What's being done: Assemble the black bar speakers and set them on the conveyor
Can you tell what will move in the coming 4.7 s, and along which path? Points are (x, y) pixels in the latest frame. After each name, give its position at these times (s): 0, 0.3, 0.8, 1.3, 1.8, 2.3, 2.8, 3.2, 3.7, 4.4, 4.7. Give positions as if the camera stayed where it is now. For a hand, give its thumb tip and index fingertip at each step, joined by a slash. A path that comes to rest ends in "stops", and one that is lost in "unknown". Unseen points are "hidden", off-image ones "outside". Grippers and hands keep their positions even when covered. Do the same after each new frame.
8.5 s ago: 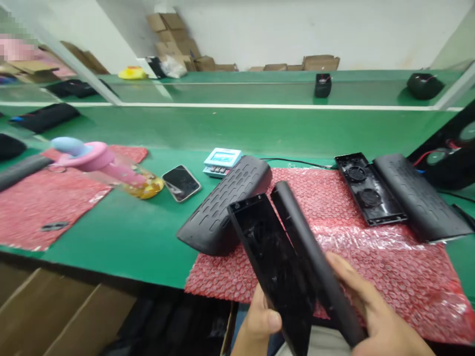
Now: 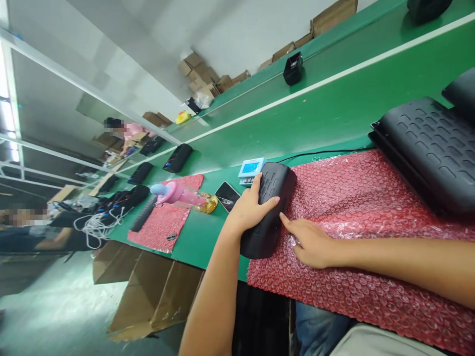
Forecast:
right hand: (297, 249)/(280, 215) (300, 258)/(280, 221) (295, 254)/(279, 223) (289, 253)/(278, 222) (287, 251)/(278, 222) (289, 252)/(279, 221) stops

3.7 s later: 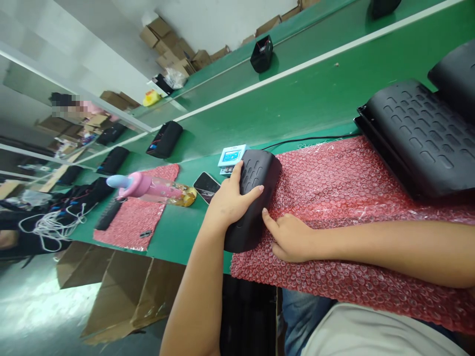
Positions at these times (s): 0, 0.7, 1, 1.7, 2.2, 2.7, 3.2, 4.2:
right hand: (274, 243)/(262, 211) (273, 246)/(261, 210) (273, 247)/(261, 209) (267, 240)/(262, 207) (273, 232)/(259, 204) (270, 223)/(260, 199) (269, 217)/(263, 197) (275, 219)/(264, 193)

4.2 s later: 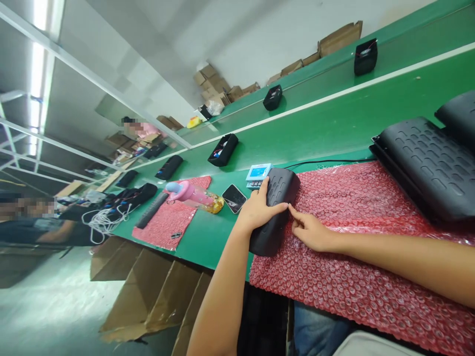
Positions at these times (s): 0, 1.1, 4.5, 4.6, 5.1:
black bar speaker with textured cover: (275, 211) (297, 87) (301, 124) stops
open speaker housing with drivers: (223, 149) (223, 149) (298, 220) stops
left hand: (287, 205)/(267, 178) (306, 115)/(285, 88) (334, 229)/(313, 227) (332, 223)/(312, 224) (332, 220)/(311, 223)

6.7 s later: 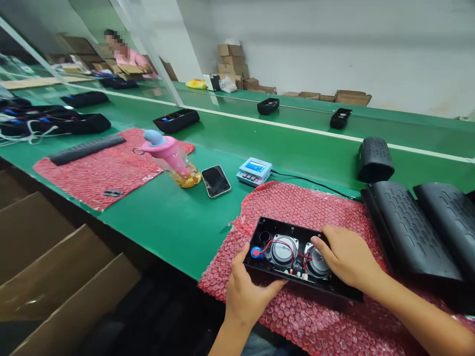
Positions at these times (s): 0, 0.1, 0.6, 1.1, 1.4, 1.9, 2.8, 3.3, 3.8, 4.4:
left hand: (282, 274)/(246, 245) (282, 275)/(245, 246) (280, 278)/(242, 249) (280, 277)/(243, 247) (281, 276)/(242, 245) (280, 279)/(241, 248) (278, 281)/(240, 252) stops
right hand: (314, 236)/(324, 244) (313, 237)/(324, 245) (314, 239)/(323, 245) (314, 238)/(324, 244) (314, 238)/(324, 243) (314, 242)/(325, 245) (313, 247)/(324, 248) stops

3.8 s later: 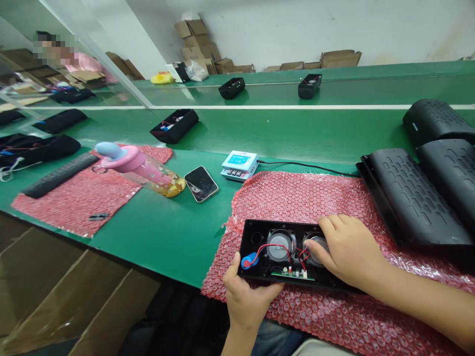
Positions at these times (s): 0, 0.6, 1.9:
right hand: (307, 239)/(322, 235) (307, 239)/(322, 235) (319, 224)/(323, 216)

